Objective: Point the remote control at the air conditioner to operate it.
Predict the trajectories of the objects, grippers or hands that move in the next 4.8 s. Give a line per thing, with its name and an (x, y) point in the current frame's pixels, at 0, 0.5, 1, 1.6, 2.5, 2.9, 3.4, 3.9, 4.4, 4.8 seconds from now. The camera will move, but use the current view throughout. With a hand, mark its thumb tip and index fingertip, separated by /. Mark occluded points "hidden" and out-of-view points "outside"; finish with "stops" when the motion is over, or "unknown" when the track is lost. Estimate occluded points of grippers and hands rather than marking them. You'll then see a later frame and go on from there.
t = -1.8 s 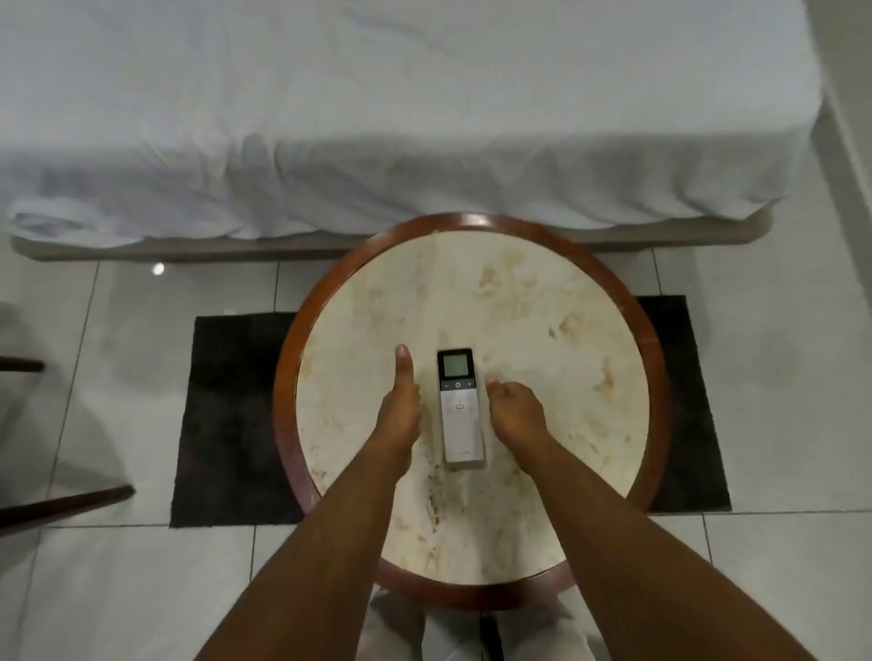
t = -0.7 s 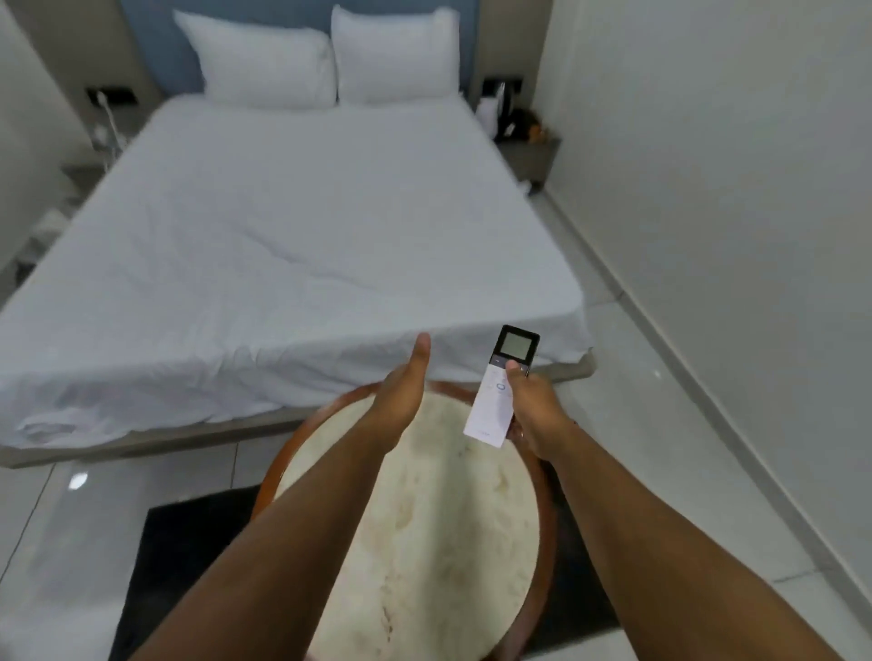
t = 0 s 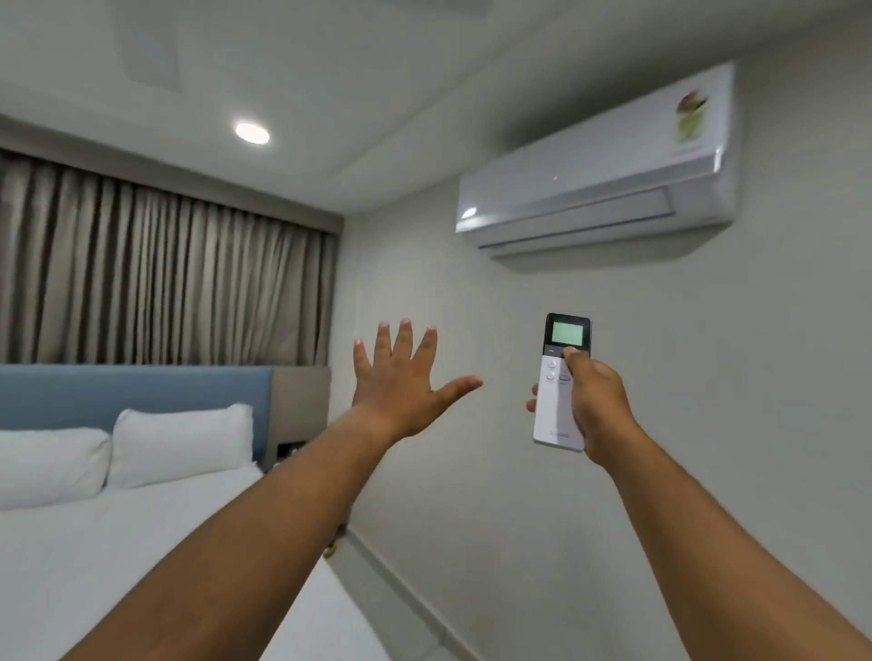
white remote control with black display: (563, 383) (660, 304) (660, 296) (667, 288) (665, 280) (663, 281) (669, 279) (659, 280) (652, 282) (650, 283)
left hand: (474, 375)/(428, 321) (557, 295)/(506, 239) (558, 294)/(509, 237) (559, 286)/(509, 227) (550, 285)/(499, 223) (550, 287)/(499, 219) (557, 287)/(507, 213) (548, 284)/(495, 213) (539, 288)/(487, 219) (537, 291)/(486, 222)
right hand: (569, 352)/(550, 370) (666, 267)/(645, 296) (664, 259)/(647, 280) (663, 272)/(655, 274) (662, 268)/(652, 273) (661, 271)/(645, 277) (669, 268)/(655, 274) (659, 271)/(646, 276) (650, 272)/(637, 276) (648, 274)/(636, 278)

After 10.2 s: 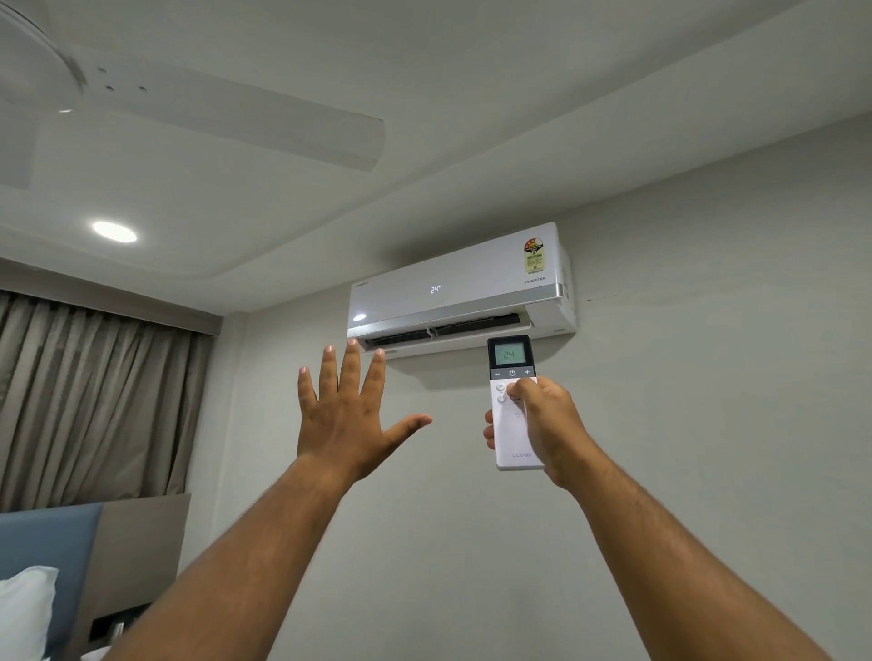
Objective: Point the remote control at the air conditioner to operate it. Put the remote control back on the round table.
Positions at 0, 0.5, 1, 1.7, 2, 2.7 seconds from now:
white remote control with black display: (515, 402) (510, 405) (514, 412) (395, 441) (278, 490) outside
left hand: (423, 412)/(375, 347) (420, 407)/(372, 341) (424, 404)/(372, 346) (350, 408)/(345, 441) (247, 471)/(256, 491) outside
right hand: (513, 395)/(507, 396) (508, 399)/(502, 402) (512, 402)/(504, 408) (405, 421)/(385, 435) (296, 465)/(269, 481) outside

